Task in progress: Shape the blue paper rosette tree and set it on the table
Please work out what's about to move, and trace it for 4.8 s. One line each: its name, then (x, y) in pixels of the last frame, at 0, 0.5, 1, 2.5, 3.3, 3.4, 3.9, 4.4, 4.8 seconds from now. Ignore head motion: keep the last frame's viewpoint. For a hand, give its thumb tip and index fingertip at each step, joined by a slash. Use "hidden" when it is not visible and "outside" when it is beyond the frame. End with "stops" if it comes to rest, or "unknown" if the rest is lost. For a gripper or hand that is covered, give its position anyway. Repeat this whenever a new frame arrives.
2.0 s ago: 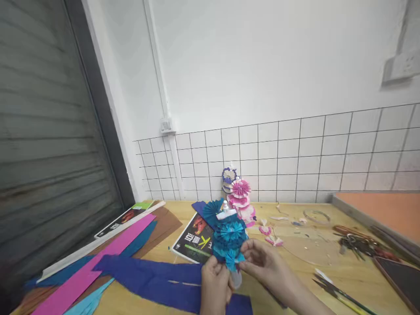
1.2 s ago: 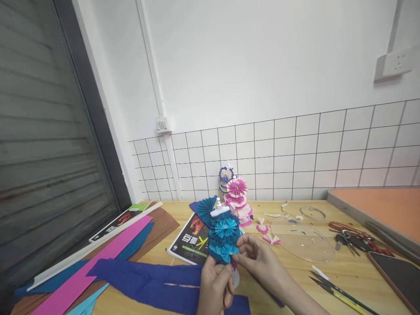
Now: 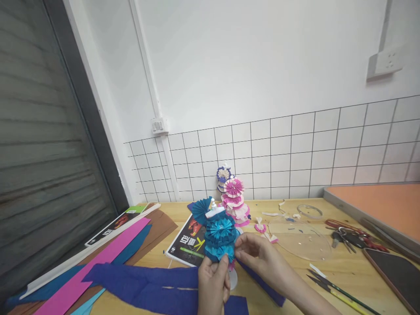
left hand: (228, 253)/(226, 262) (230, 256)/(227, 264) (228, 256)/(227, 266) (223, 257)/(223, 274) (224, 258)/(226, 259) (228, 259)/(227, 260) stops
right hand: (233, 254)/(235, 252) (232, 257)/(227, 266) (234, 257)/(226, 261) (235, 259)/(224, 253) (234, 258)/(235, 260) (234, 258)/(235, 260) (237, 258)/(235, 258) (243, 248)/(242, 251) (232, 261)/(224, 269)

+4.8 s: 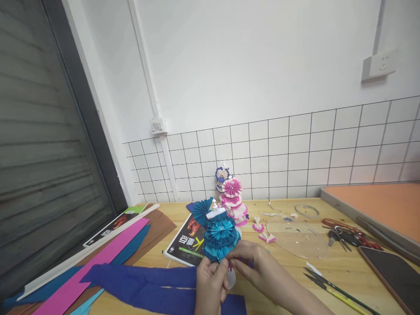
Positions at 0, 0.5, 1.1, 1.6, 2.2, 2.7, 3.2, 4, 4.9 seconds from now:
blue paper rosette tree: (220, 236) (221, 236) (220, 237) (218, 240) (215, 238) (193, 219) (185, 215) (183, 211) (184, 210)
left hand: (228, 257)/(225, 262) (225, 255)/(225, 267) (215, 253)/(219, 266) (180, 249)/(187, 250) (167, 246)/(174, 249) (162, 248)/(168, 250) (164, 248)/(171, 249) (167, 247)/(173, 250) (170, 246)/(175, 249)
right hand: (230, 260)/(223, 267) (234, 258)/(228, 259) (239, 240)/(238, 243) (210, 200)/(217, 204) (209, 194)/(210, 195) (188, 182)/(188, 181) (181, 182)/(182, 181) (174, 184)/(175, 183) (175, 185)/(176, 183)

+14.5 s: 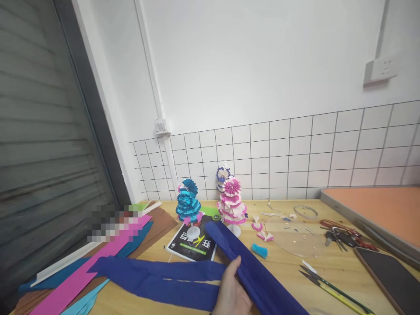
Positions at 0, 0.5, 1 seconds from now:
folded dark blue crepe paper sheet: (253, 273) (263, 288) (233, 306)
left hand: (241, 256)/(251, 258) (231, 254)/(235, 254) (150, 265)/(149, 258)

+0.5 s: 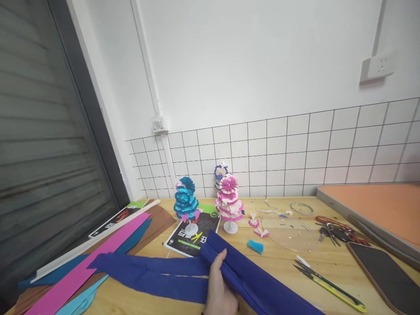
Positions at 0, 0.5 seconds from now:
folded dark blue crepe paper sheet: (257, 282) (228, 299)
left hand: (227, 250)/(231, 249) (148, 261)/(147, 255)

